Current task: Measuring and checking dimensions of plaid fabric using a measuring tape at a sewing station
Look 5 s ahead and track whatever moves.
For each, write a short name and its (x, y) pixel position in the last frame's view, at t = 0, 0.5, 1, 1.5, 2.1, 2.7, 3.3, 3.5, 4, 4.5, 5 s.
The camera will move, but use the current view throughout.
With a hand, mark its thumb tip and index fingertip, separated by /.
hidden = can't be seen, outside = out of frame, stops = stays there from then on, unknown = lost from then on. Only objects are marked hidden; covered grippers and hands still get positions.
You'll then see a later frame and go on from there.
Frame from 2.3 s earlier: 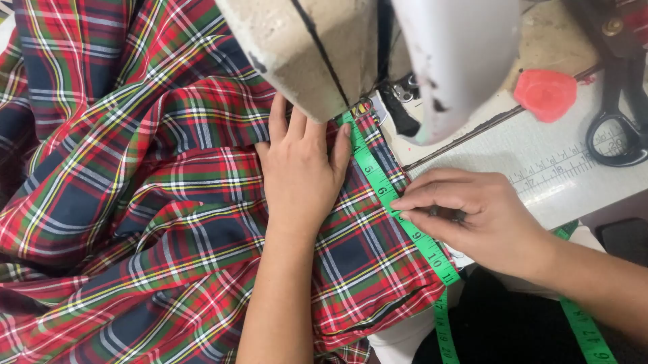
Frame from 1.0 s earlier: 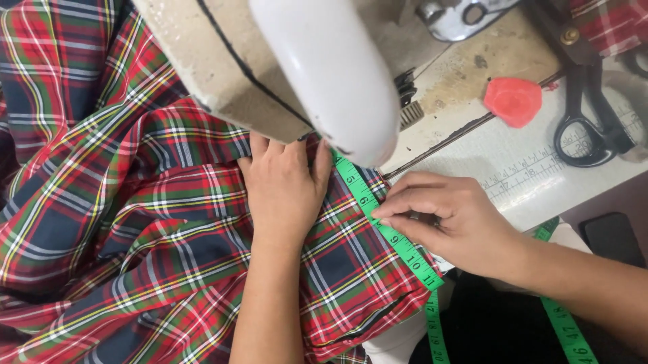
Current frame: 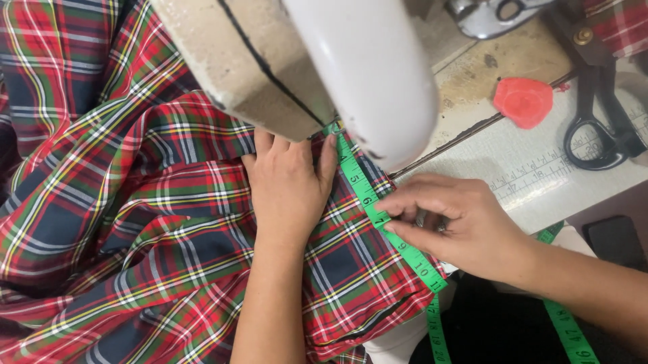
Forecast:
green measuring tape: (375, 210) (372, 211) (364, 201) (358, 198) (373, 204) (374, 207) (373, 209) (380, 205) (376, 202) (370, 206) (369, 209)
red, green and navy plaid garment: (162, 210) (159, 211) (160, 210) (160, 210) (164, 209) (167, 209) (164, 233) (178, 232) (194, 230) (167, 241) (161, 236)
left hand: (334, 139)/(307, 150) (333, 139)/(305, 120) (332, 134)/(313, 103) (333, 134)/(311, 101) (334, 133)/(314, 102) (334, 134)/(315, 99) (327, 135)/(307, 99) (334, 133)/(310, 96) (341, 126)/(314, 85) (334, 130)/(309, 86) (333, 133)/(311, 89)
right hand: (389, 228)/(375, 209) (389, 221)/(374, 204) (377, 206)/(358, 200) (372, 205)/(351, 196) (385, 208)/(370, 203) (385, 225)/(372, 204) (401, 230)/(377, 199) (405, 222)/(387, 196) (396, 220)/(374, 196) (394, 238)/(379, 212) (388, 238)/(375, 215)

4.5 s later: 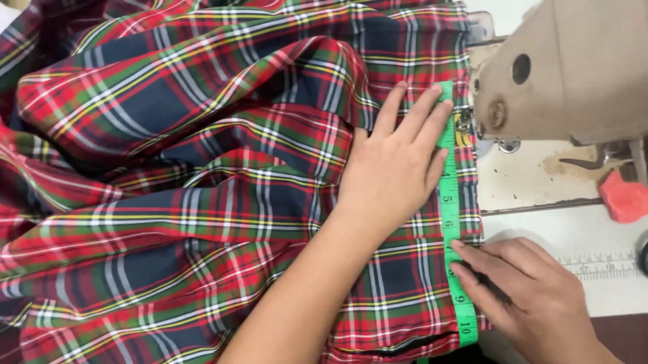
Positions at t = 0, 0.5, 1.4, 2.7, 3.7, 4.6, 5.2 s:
green measuring tape: (452, 235) (449, 238) (460, 233) (441, 224) (443, 224) (448, 225) (442, 226)
red, green and navy plaid garment: (223, 182) (227, 173) (231, 187) hidden (218, 196) (222, 197) (230, 192)
right hand: (456, 273)/(455, 243) (457, 272)/(457, 245) (459, 271)/(452, 242) (455, 272)/(458, 265) (476, 259)/(475, 238) (465, 230)/(469, 188) (444, 231)/(456, 185)

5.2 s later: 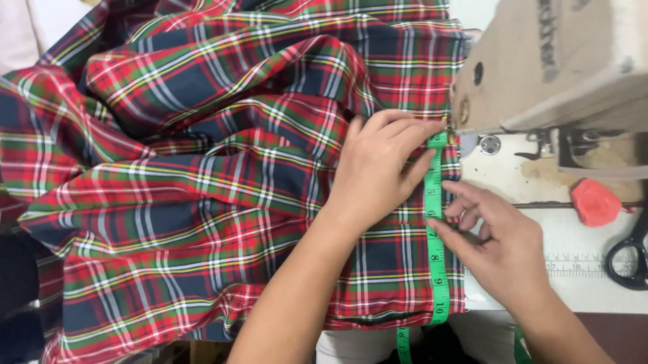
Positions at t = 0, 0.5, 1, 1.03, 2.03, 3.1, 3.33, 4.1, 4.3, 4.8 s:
green measuring tape: (434, 224) (426, 226) (434, 246) (434, 246) (447, 255) (417, 355) stops
red, green and navy plaid garment: (248, 172) (267, 146) (267, 146) (267, 146) (267, 146) (254, 168) (254, 155) (185, 131) (185, 146) (180, 141)
left hand: (433, 153)/(441, 128) (437, 163)/(443, 150) (459, 186)/(462, 180) (460, 188)/(463, 184) (490, 240)/(472, 261) (456, 165)/(451, 109) (465, 171)/(451, 113) (323, 155)/(293, 107) (290, 157)/(306, 122) (251, 126)/(252, 112)
right hand: (433, 227)/(447, 185) (440, 226)/(453, 192) (466, 223)/(467, 220) (466, 224)/(468, 221) (490, 211)/(494, 211) unknown

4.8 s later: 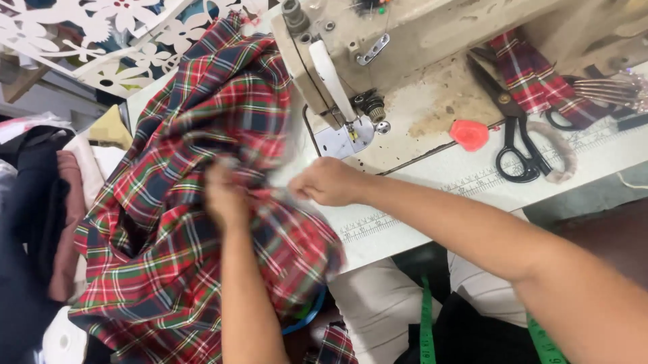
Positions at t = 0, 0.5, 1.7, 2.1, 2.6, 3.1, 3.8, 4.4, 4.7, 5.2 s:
red, green and navy plaid garment: (192, 207) (217, 191) (221, 182) (228, 176) (231, 173) (231, 171) (241, 163) stops
left hand: (234, 180)/(231, 171) (341, 215)/(323, 183) (347, 168)/(338, 141) (345, 142)/(342, 141) (361, 177)/(358, 165) (369, 194)/(369, 184) (351, 162)/(351, 164) (353, 160)/(349, 170) (334, 153)/(338, 159) (337, 155)/(334, 150)
right hand: (303, 191)/(305, 197) (397, 117)/(400, 110) (374, 254)/(367, 203) (374, 241)/(361, 186) (373, 242)/(369, 196) (392, 138)/(403, 141) (366, 208)/(378, 176) (371, 181)/(380, 184) (372, 184)/(383, 191) (365, 200)/(364, 172)

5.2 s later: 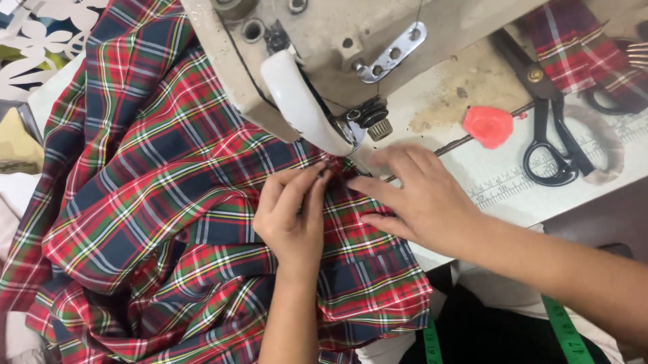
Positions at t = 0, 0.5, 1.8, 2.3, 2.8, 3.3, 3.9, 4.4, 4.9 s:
green measuring tape: (431, 344) (431, 344) (431, 344) (431, 344) (441, 357) (483, 282) (386, 256) (394, 276) (396, 270)
red, green and navy plaid garment: (197, 207) (200, 205) (202, 202) (198, 205) (224, 229) (194, 228) stops
left hand: (324, 171)/(320, 166) (346, 187)/(347, 184) (350, 190)/(349, 197) (357, 201)/(362, 198) (369, 196)/(361, 195) (361, 197)/(349, 194) (361, 201)/(358, 165) (362, 199)/(351, 182) (353, 196)/(349, 172)
right hand: (363, 217)/(360, 183) (364, 238)/(355, 203) (370, 234)/(361, 165) (374, 232)/(360, 161) (432, 270)/(424, 270) (530, 288)/(477, 249) (431, 296)/(404, 277) (423, 336)/(410, 289) (499, 149)/(498, 108)

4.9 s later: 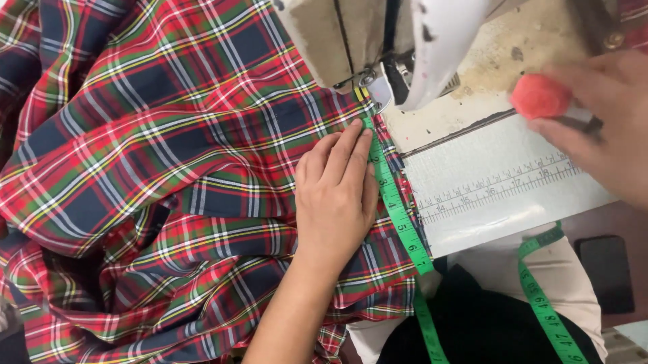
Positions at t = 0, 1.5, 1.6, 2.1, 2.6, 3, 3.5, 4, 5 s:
green measuring tape: (413, 249) (430, 217) (447, 210) (454, 189) (454, 189) (454, 189) (454, 189) (450, 242) (413, 218)
red, green and navy plaid garment: (182, 187) (197, 162) (195, 161) (190, 166) (199, 161) (190, 159) (191, 160) (193, 156) (178, 165)
red tailor's chalk: (540, 97) (486, 94) stops
left hand: (371, 162)/(368, 132) (382, 175)/(365, 149) (391, 176)/(375, 158) (358, 140)/(358, 150) (361, 143)/(370, 146) (373, 157)/(369, 158) (370, 159)/(360, 137) (340, 130)/(342, 141) (378, 171)/(376, 165)
right hand: (538, 122)/(547, 73) (417, 215)/(417, 194) (437, 197)/(436, 192) (385, 155)/(409, 132) (375, 103)/(395, 119) (392, 185)/(414, 153) (392, 201)/(409, 152) (389, 221)/(396, 189) (403, 184)/(380, 166)

